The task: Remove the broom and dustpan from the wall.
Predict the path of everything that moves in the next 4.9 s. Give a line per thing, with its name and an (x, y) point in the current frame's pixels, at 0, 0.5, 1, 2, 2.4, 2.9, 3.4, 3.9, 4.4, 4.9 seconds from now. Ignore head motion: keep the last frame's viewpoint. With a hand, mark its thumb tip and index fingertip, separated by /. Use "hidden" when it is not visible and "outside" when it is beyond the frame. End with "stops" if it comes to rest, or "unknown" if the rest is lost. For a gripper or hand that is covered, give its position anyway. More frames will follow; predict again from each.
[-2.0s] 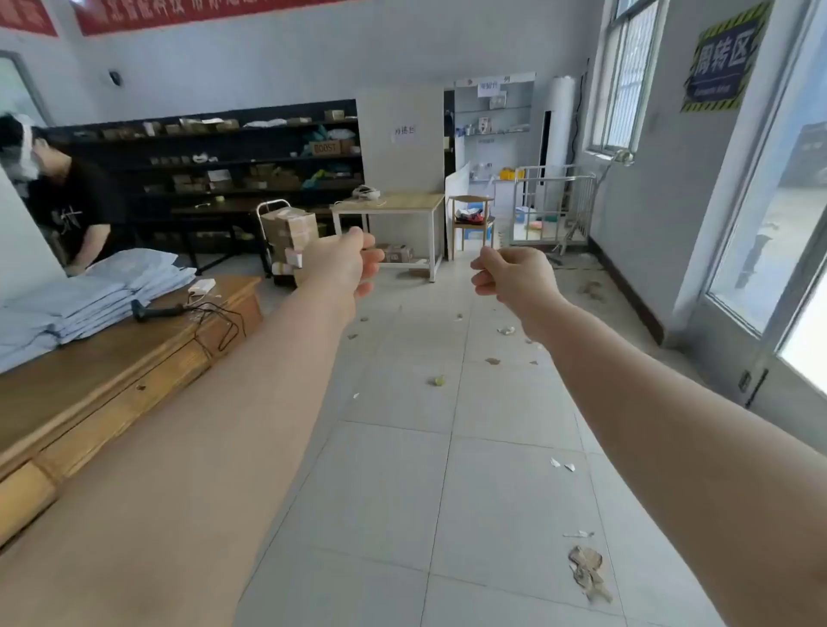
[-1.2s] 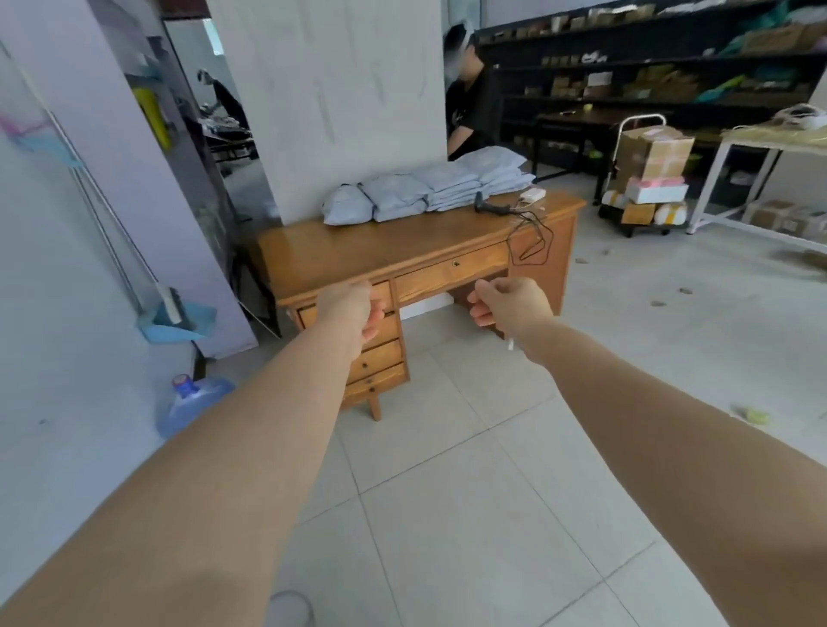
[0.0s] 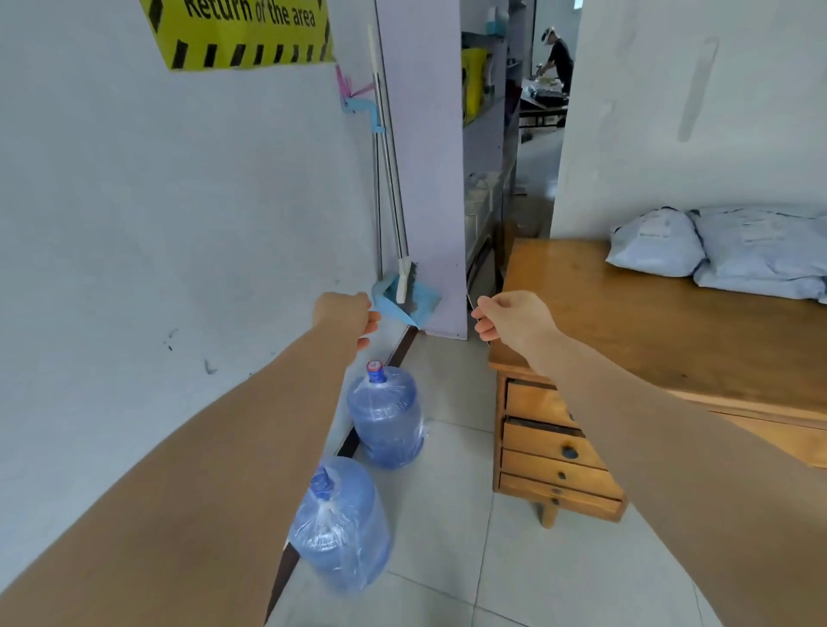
broom with white head and metal handle: (392, 181) (392, 181) (392, 181) (386, 166) (383, 160) (387, 150) (395, 148) (410, 167) (423, 196) (442, 257)
blue long-handled dustpan: (406, 301) (406, 301) (406, 301) (400, 207) (397, 202) (397, 196) (402, 197) (397, 234) (394, 278) (409, 357)
left hand: (363, 298)/(370, 303) (342, 229)/(348, 233) (331, 162)/(336, 167) (350, 90)/(353, 92) (346, 86)/(342, 91) (343, 87)/(335, 81) (351, 74)/(345, 78) (361, 97)/(360, 99) (365, 127)/(364, 119) (376, 181)/(371, 178)
right hand: (487, 298)/(475, 316) (435, 233)/(428, 247) (400, 179)/(396, 189) (373, 114)/(384, 109) (371, 111)/(376, 116) (374, 104)/(380, 107) (380, 98)/(384, 102) (388, 113)/(393, 115) (396, 136)/(401, 138) (413, 204)/(424, 206)

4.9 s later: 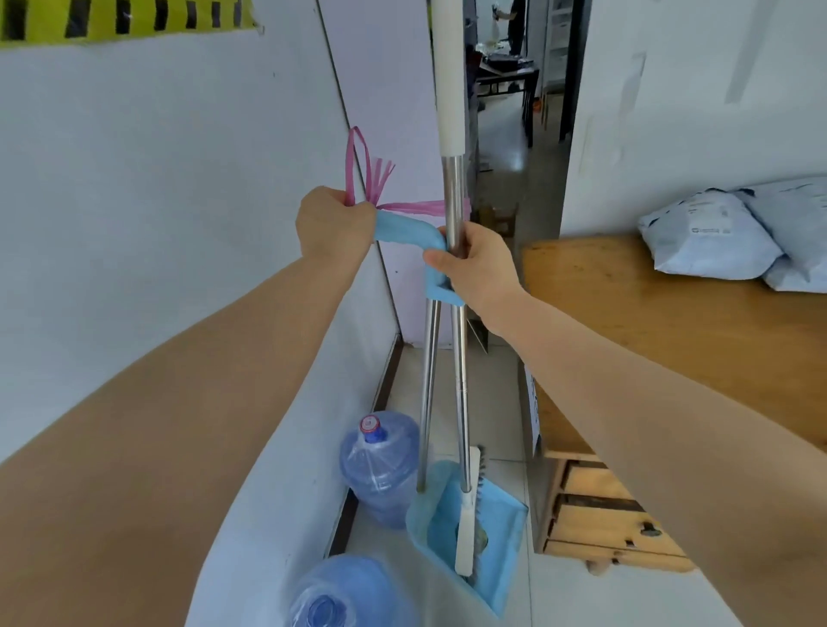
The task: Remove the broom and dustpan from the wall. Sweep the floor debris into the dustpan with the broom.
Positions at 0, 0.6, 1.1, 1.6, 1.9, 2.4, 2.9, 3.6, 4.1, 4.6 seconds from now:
broom with white head and metal handle: (459, 304) (554, 521) outside hidden hidden hidden hidden hidden hidden hidden
blue long-handled dustpan: (468, 533) outside outside outside outside outside outside hidden hidden hidden
left hand: (357, 218)/(350, 221) (507, 265)/(489, 312) outside outside unknown
right hand: (426, 251)/(440, 248) (522, 414)/(531, 391) outside unknown

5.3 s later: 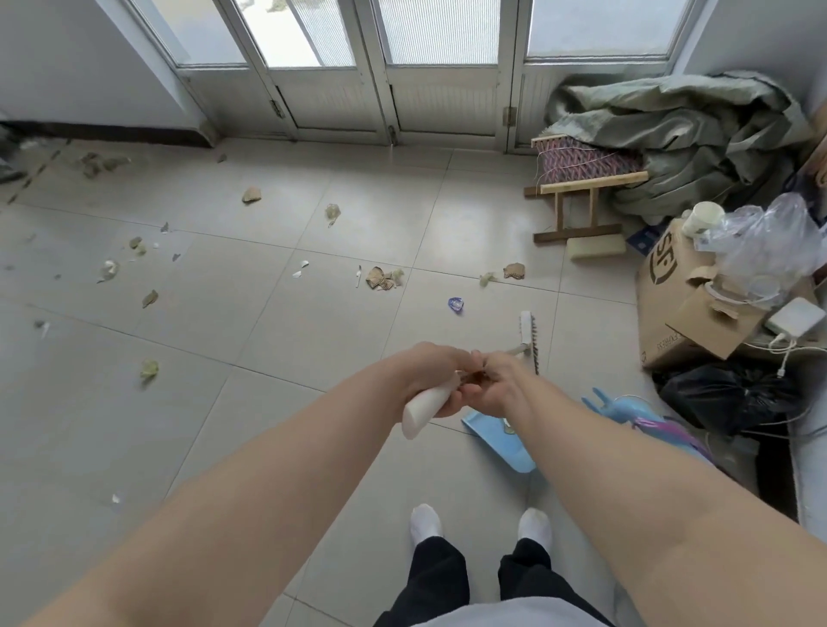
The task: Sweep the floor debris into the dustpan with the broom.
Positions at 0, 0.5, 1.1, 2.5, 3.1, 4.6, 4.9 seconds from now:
broom with white head and metal handle: (488, 366) (480, 324) (481, 310) (364, 352) (508, 245) (361, 148) (370, 150)
blue long-handled dustpan: (507, 440) (507, 440) (507, 440) (481, 415) (527, 277) (410, 132) (398, 116)
small brown cardboard scrap: (514, 270) (514, 270) (514, 270) (514, 270) (515, 257) hidden (339, 240)
left hand: (477, 370)/(479, 377) (440, 372)/(444, 379) (459, 375)/(457, 382) (353, 381)/(352, 384) (498, 271)/(497, 267) (353, 170)/(353, 165) (364, 170)/(368, 169)
right hand: (464, 360)/(461, 365) (461, 325)/(459, 322) (459, 330)/(460, 323) (537, 358)/(546, 362) (586, 275)/(595, 274) (459, 146)/(460, 148) (445, 131)/(444, 133)

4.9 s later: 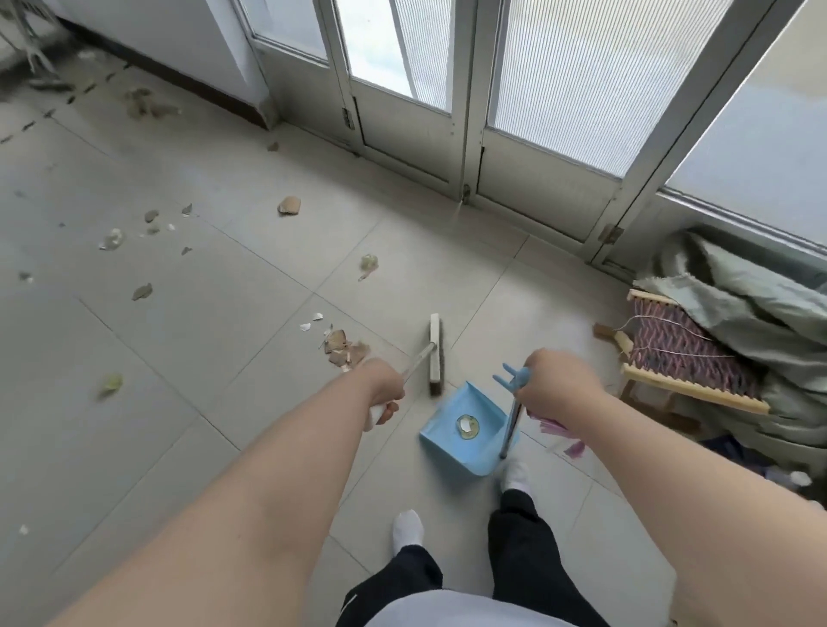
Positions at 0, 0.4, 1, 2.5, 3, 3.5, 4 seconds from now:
broom with white head and metal handle: (415, 365) (349, 339) (296, 446) (262, 285) (280, 194) (339, 153) (215, 174)
blue long-handled dustpan: (468, 429) (479, 365) (372, 341) (327, 266) (354, 212) (364, 170) (280, 158)
purple wrapper: outside outside outside (274, 311) (277, 323) (279, 331) (280, 336)
clump of torn cardboard scraps: (337, 346) (337, 346) (337, 346) (292, 295) (270, 234) stops
crumpled clear tape scrap: (368, 265) (368, 265) (368, 265) (368, 265) (368, 265) (335, 151) hidden
left hand: (396, 393)/(402, 397) (342, 376)/(347, 371) (270, 425)/(274, 419) (233, 305)/(237, 305) (267, 217)/(270, 208) (328, 175)/(328, 167) (201, 195)/(201, 189)
right hand: (534, 388)/(532, 391) (504, 324)/(501, 326) (386, 292)/(382, 289) (389, 242)/(391, 249) (408, 202)/(407, 207) (415, 172)/(413, 177) (340, 153)/(342, 159)

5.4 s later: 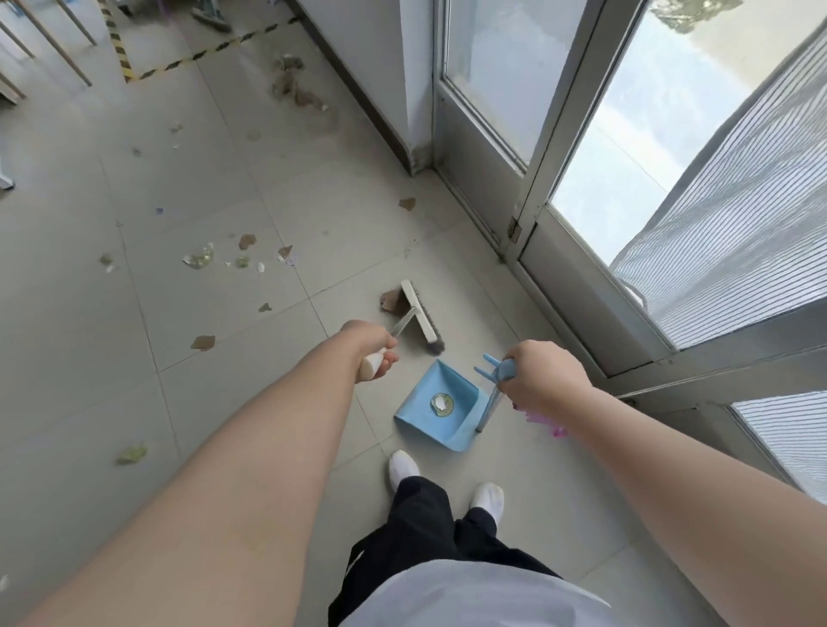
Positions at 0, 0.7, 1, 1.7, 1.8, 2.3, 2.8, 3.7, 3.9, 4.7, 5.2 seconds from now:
broom with white head and metal handle: (403, 323) (271, 286) (372, 195) (415, 123) (392, 118) (265, 145) (229, 177) (224, 347) (198, 295) (162, 222) (100, 257)
blue long-handled dustpan: (442, 406) (389, 307) (428, 243) (419, 169) (407, 158) (341, 141) (313, 149) (267, 259) (264, 246) (229, 174) (182, 214)
large brown cardboard scrap: (392, 301) (246, 359) (189, 382) stops
clump of torn cardboard scraps: (290, 426) (290, 426) (290, 426) (290, 426) (290, 426) (290, 426) (290, 426) (290, 426) (189, 272) (190, 307) (190, 307)
small dark cardboard scrap: (407, 203) (407, 203) (407, 203) (407, 203) (394, 104) (264, 153) (230, 181) (149, 248) (149, 248) hidden hidden
left hand: (390, 347)/(391, 350) (269, 302)/(270, 299) (364, 215)/(363, 216) (404, 137)/(402, 139) (380, 131)/(378, 135) (266, 164)/(265, 167) (256, 202)/(250, 186) (239, 333)/(228, 325) (203, 277)/(199, 273) (178, 228)/(171, 218) (123, 270)/(119, 265)
right hand: (524, 380)/(514, 387) (449, 266)/(448, 273) (482, 213)/(478, 219) (480, 144)/(477, 152) (460, 132)/(457, 140) (375, 108)/(369, 117) (321, 116)/(315, 126) (246, 203)/(248, 211) (246, 190)/(248, 200) (209, 138)/(205, 138) (162, 171)/(159, 170)

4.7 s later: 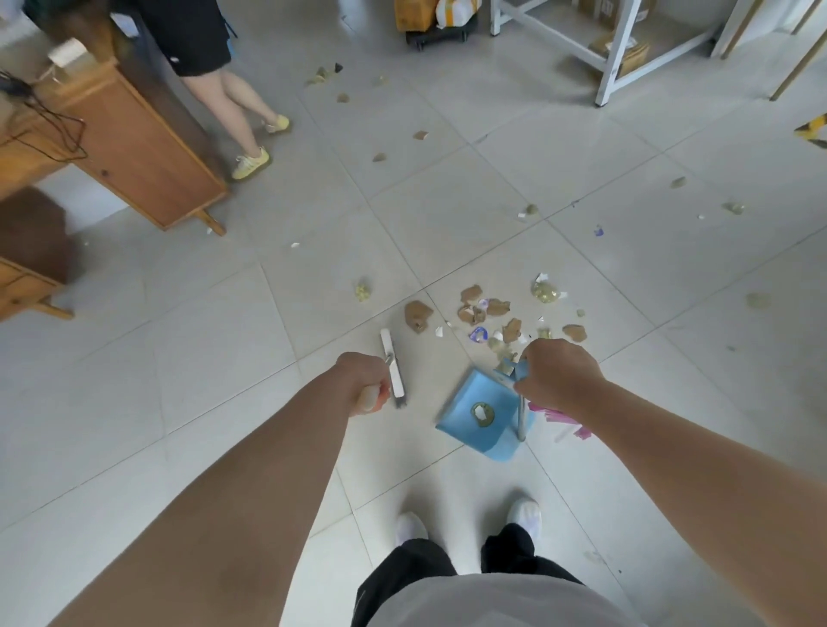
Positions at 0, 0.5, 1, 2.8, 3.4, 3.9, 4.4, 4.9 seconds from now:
broom with white head and metal handle: (385, 371) (344, 327) (272, 269) (212, 170) (269, 118) (291, 75) (348, 137) (388, 222)
blue long-handled dustpan: (483, 415) (422, 372) (344, 314) (281, 181) (286, 146) (290, 132) (306, 193) (333, 252)
left hand: (385, 385)/(386, 382) (335, 348)/(333, 348) (277, 292)/(276, 288) (219, 185)/(216, 177) (262, 135)/(262, 132) (281, 91)/(283, 91) (338, 142)/(333, 137) (376, 224)/(370, 221)
right hand: (533, 381)/(535, 373) (472, 338)/(473, 335) (405, 300)/(404, 304) (318, 163)/(317, 166) (322, 133)/(319, 136) (319, 131)/(321, 133) (332, 200)/(340, 204) (340, 283)/(344, 284)

